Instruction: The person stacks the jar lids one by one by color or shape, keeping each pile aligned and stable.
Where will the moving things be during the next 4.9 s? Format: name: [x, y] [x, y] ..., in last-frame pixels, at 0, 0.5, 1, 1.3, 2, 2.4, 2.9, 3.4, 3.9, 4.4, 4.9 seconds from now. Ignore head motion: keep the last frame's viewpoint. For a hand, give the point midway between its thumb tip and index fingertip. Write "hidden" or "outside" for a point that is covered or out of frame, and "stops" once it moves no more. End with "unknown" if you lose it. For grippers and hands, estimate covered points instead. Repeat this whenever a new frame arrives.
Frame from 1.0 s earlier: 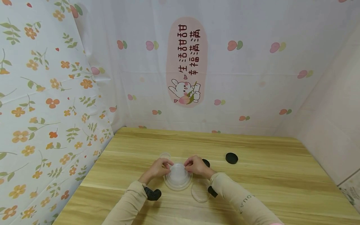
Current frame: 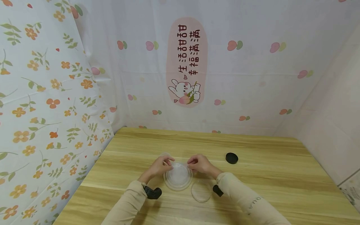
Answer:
medium clear plastic lid: [201, 192] [201, 192] [201, 192] [201, 192] [205, 192] [211, 191] [214, 188] [213, 187] [213, 187] [210, 181] [198, 171]
left hand: [176, 165] [184, 164] [197, 171] [203, 177] [204, 181] [207, 183] [208, 182] [208, 181] [208, 180] [206, 172] [194, 164]
right hand: [190, 166] [200, 171] [208, 180] [211, 184] [213, 187] [217, 184] [217, 179] [220, 180] [220, 180] [218, 172] [205, 165]

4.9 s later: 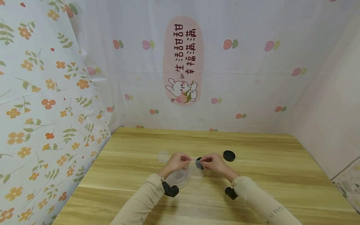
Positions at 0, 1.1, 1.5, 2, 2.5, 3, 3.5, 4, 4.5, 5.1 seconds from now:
medium clear plastic lid: [196, 169] [177, 170] stops
left hand: [192, 162] [174, 162] [174, 164] [174, 164] [172, 162] [167, 155] [161, 156] [159, 158] [161, 158] [166, 157]
right hand: [203, 163] [185, 163] [184, 164] [184, 164] [183, 162] [177, 152] [172, 152] [171, 156] [171, 156] [176, 155]

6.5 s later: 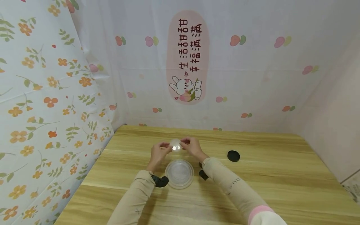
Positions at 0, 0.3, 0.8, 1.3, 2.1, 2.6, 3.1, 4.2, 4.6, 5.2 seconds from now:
small clear plastic lid: [176, 145] [178, 147] [180, 156] [180, 165] [179, 169] stops
left hand: [173, 146] [174, 148] [176, 156] [177, 163] [176, 166] [176, 166] [176, 165] [200, 159] [215, 160] [226, 158]
right hand: [182, 143] [183, 145] [186, 153] [186, 162] [186, 166] [185, 166] [187, 165] [214, 163] [228, 159] [243, 153]

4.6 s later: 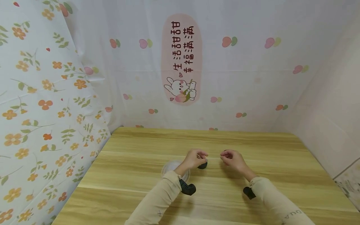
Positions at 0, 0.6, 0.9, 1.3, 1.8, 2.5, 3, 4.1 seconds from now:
black jar lid: [229, 155] [229, 155] [229, 155] [229, 154] [228, 155] [225, 163] [224, 164] [208, 157]
left hand: [210, 159] [221, 157] [224, 155] [227, 158] [228, 160] [224, 162] [223, 165] [206, 157]
right hand: [223, 157] [238, 152] [238, 154] [237, 153] [233, 153] [232, 161] [231, 162] [215, 155]

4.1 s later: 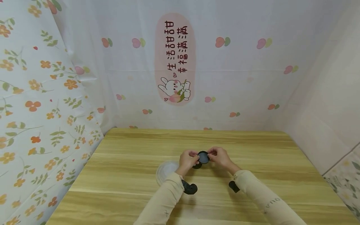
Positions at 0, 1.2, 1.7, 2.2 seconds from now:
black jar lid: [203, 157] [196, 161] stops
left hand: [201, 157] [194, 159] stops
right hand: [210, 155] [203, 159] stops

